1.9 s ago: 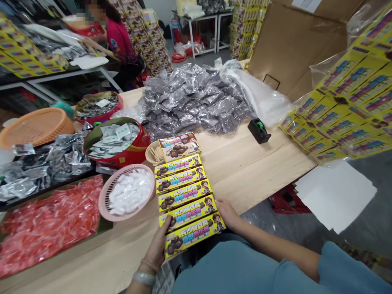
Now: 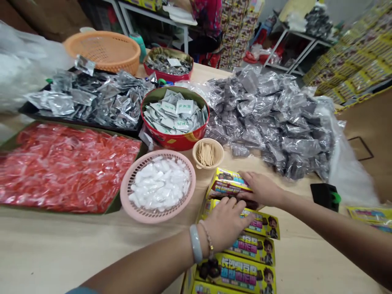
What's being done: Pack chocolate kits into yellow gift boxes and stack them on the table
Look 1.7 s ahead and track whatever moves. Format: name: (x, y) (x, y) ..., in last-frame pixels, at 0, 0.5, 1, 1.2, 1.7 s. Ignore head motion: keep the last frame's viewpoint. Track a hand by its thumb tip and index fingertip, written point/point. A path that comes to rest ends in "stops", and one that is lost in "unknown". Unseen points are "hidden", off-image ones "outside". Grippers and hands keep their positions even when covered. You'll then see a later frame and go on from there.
yellow chocolate kit box: (232, 185) (247, 194) (254, 193) (265, 175) (277, 170)
row of yellow chocolate kit boxes: (237, 257) (240, 271) (248, 275) (264, 244) (284, 228)
left hand: (245, 226)/(252, 215) (239, 211)/(237, 191) (225, 253)/(209, 216) (243, 251)/(222, 214) (278, 198)/(274, 178)
right hand: (239, 193)/(237, 175) (251, 194)/(247, 182) (279, 260)/(262, 235) (290, 245)/(269, 223) (295, 225)/(281, 209)

